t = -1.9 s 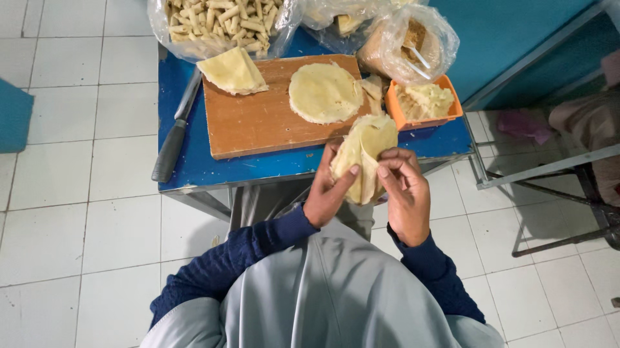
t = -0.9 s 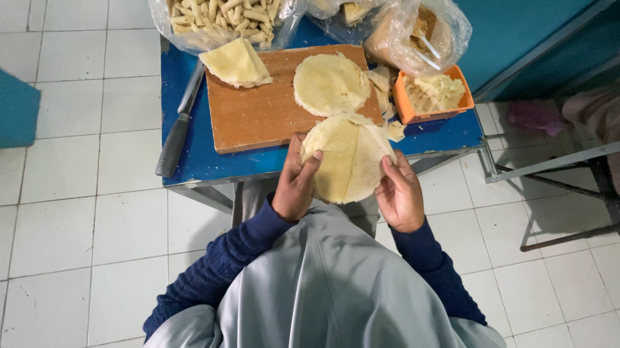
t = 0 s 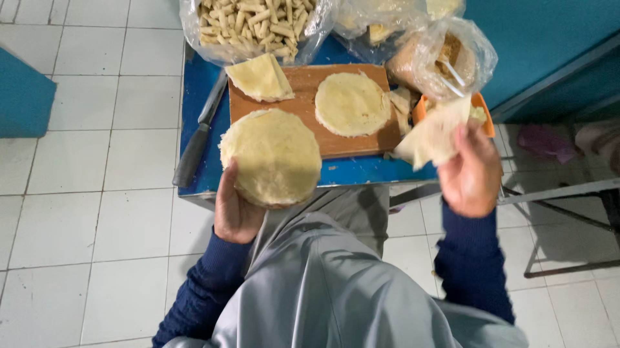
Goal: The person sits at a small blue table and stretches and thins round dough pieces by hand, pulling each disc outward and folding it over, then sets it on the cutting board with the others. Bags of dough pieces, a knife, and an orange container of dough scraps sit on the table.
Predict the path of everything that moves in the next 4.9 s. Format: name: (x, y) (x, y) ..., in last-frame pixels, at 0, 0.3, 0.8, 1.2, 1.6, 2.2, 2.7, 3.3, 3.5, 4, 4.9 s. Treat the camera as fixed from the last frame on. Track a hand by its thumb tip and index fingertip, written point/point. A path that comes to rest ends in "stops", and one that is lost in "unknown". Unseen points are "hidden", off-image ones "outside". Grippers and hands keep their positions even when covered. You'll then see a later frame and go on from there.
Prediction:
stack of round dough wrappers: (271, 158) (266, 162) (271, 160) (297, 148) (306, 140) (311, 146) (298, 163) (273, 155) (267, 150) (273, 155) (305, 147)
thin round dough wrapper: (435, 133) (352, 103) (352, 103) (353, 104) (353, 104) (353, 104) (353, 104) (353, 104) (353, 104) hidden hidden
thin round dough wrapper: hidden hidden hidden hidden (317, 146) (330, 150) (334, 157) (395, 157) (417, 65) (354, 102) (353, 103)
left hand: (233, 164)/(249, 144) (226, 173)/(243, 151) (238, 176)/(248, 150) (288, 161)/(283, 138) (312, 165)/(297, 136) (309, 168)/(303, 144) (283, 164)/(282, 144) (238, 150)/(245, 127) (224, 156)/(242, 133) (234, 169)/(257, 147) (307, 162)/(302, 147)
right hand: (456, 133)/(447, 121) (363, 120)/(348, 106) (349, 135)/(341, 114) (314, 178)/(318, 166) (332, 162)/(330, 162) (320, 165)/(333, 136) (354, 152)/(343, 136) (426, 150)/(413, 139) (408, 99)/(403, 86) (345, 130)/(338, 110) (322, 167)/(328, 162)

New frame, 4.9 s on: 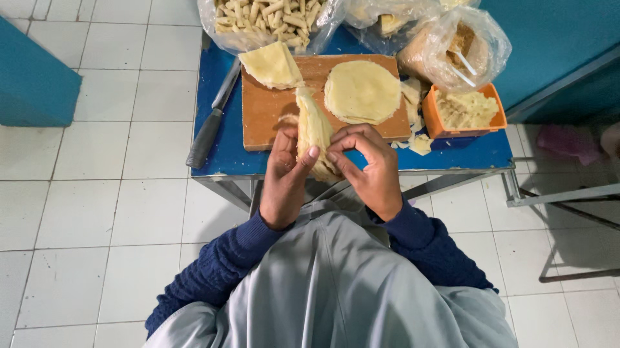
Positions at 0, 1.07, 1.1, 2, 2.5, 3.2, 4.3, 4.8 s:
stack of round dough wrappers: (314, 133) (316, 133) (316, 132) (315, 141) (317, 146) (287, 141) (302, 135) (311, 135)
thin round dough wrapper: hidden (325, 135) (325, 135) (329, 152) (336, 144) (373, 150) (363, 91) (363, 91)
left hand: (315, 148)/(311, 133) (322, 162)/(313, 131) (323, 163)/(314, 132) (317, 165)/(307, 141) (309, 173)/(298, 135) (260, 159)/(259, 121) (301, 157)/(297, 142) (318, 157)/(309, 132)
right hand: (330, 155)/(336, 149) (339, 157)/(342, 147) (338, 156)/(341, 147) (347, 149)/(347, 150) (331, 147)/(337, 132) (409, 140)/(399, 130) (333, 149)/(335, 139) (338, 152)/(331, 156)

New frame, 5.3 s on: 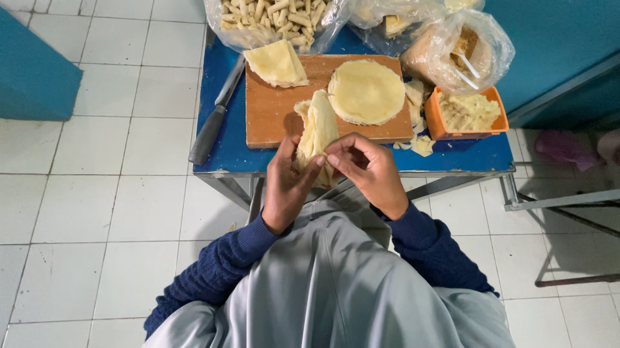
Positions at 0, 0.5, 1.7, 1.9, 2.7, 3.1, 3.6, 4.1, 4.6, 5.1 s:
stack of round dough wrappers: (317, 134) (316, 136) (319, 150) (309, 146) (305, 147) (308, 148) (289, 124) (281, 130) (282, 131) (297, 126)
thin round dough wrapper: hidden (327, 153) (335, 149) (336, 151) (337, 150) (333, 154) (334, 145) (433, 132) (367, 91) (366, 92)
left hand: (323, 157)/(313, 140) (312, 156)/(310, 140) (308, 156)/(303, 138) (302, 155)/(297, 142) (289, 152)/(286, 137) (288, 155)/(287, 141) (263, 131)/(266, 114) (250, 133)/(254, 111) (251, 150)/(260, 134) (294, 145)/(290, 123)
right hand: (336, 155)/(332, 155) (351, 149)/(347, 153) (349, 132)/(350, 134) (353, 139)/(348, 134) (352, 132)/(344, 127) (340, 130)/(336, 120) (353, 139)/(342, 127) (448, 132)/(440, 121) (366, 119)/(353, 97) (317, 149)/(324, 134)

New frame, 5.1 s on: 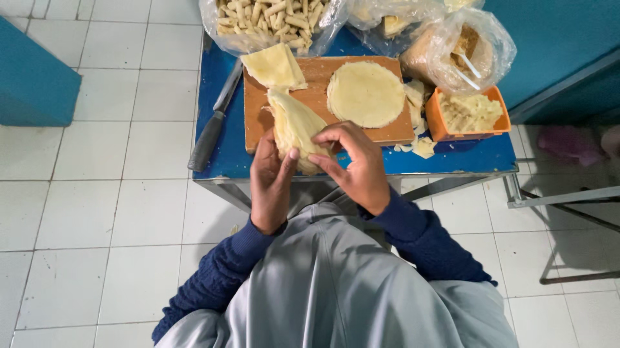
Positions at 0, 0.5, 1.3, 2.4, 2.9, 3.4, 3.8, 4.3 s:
stack of round dough wrappers: (296, 130) (300, 133) (298, 146) (289, 139) (284, 132) (292, 127) (307, 133) (308, 134)
thin round dough wrapper: hidden (307, 113) (333, 138) (390, 152) (366, 91) stops
left hand: (294, 149)/(290, 127) (299, 140)/(286, 123) (278, 133)/(284, 129) (246, 128)/(258, 119) (255, 146)/(261, 114) (293, 152)/(279, 110) (312, 161)/(299, 127) (320, 161)/(312, 136)
right hand: (318, 153)/(323, 138) (328, 122)/(325, 124) (348, 136)/(340, 121) (434, 150)/(429, 141) (361, 106)/(351, 93) (334, 139)/(331, 125) (325, 161)/(326, 148) (331, 155)/(334, 149)

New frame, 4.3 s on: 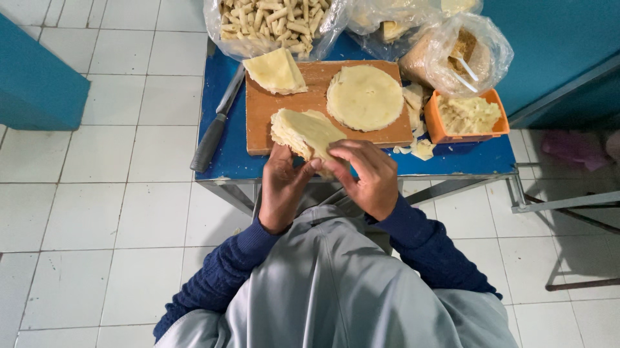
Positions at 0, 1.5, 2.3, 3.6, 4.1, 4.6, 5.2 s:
stack of round dough wrappers: (308, 136) (310, 159) (288, 142) (319, 137) (325, 135) (330, 140) (331, 134)
thin round dough wrapper: hidden (347, 164) (368, 90) (366, 96) stops
left hand: (319, 163)/(312, 138) (277, 152)/(285, 138) (252, 144)/(259, 118) (329, 160)/(318, 125) (319, 145)/(321, 146) (329, 154)/(325, 154) (335, 159)/(326, 143)
right hand: (331, 157)/(334, 150) (373, 145)/(357, 140) (365, 111)/(355, 92) (341, 150)/(337, 152) (341, 156)/(343, 153) (348, 156)/(349, 154) (346, 159)/(346, 158)

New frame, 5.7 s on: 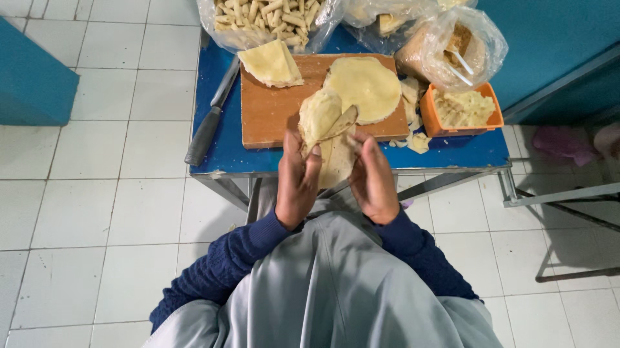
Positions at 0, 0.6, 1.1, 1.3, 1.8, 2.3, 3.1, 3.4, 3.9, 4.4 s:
stack of round dough wrappers: (322, 128) (312, 150) (309, 149) (315, 157) (336, 183) (326, 178) (286, 136) (298, 134) (317, 137) (305, 140)
thin round dough wrapper: (336, 157) (349, 162) (355, 148) (358, 158) (349, 164) (383, 163) (363, 88) stops
thin round dough wrapper: hidden hidden hidden hidden hidden (326, 176) (286, 133) (299, 131) (325, 129) (355, 129)
left hand: (314, 147)/(310, 121) (281, 133)/(286, 136) (276, 136)/(279, 139) (286, 150)/(288, 146) (330, 169)/(324, 152) (305, 163)/(309, 149) (248, 138)/(268, 119) (264, 138)/(288, 117) (302, 148)/(303, 129) (297, 153)/(293, 123)
right hand: (360, 143)/(349, 134) (366, 143)/(357, 136) (383, 144)/(376, 142) (375, 150)/(365, 141) (355, 169)/(357, 162) (415, 143)/(397, 136) (356, 115)/(346, 93) (329, 140)/(331, 112) (336, 149)/(337, 147) (381, 123)/(377, 120)

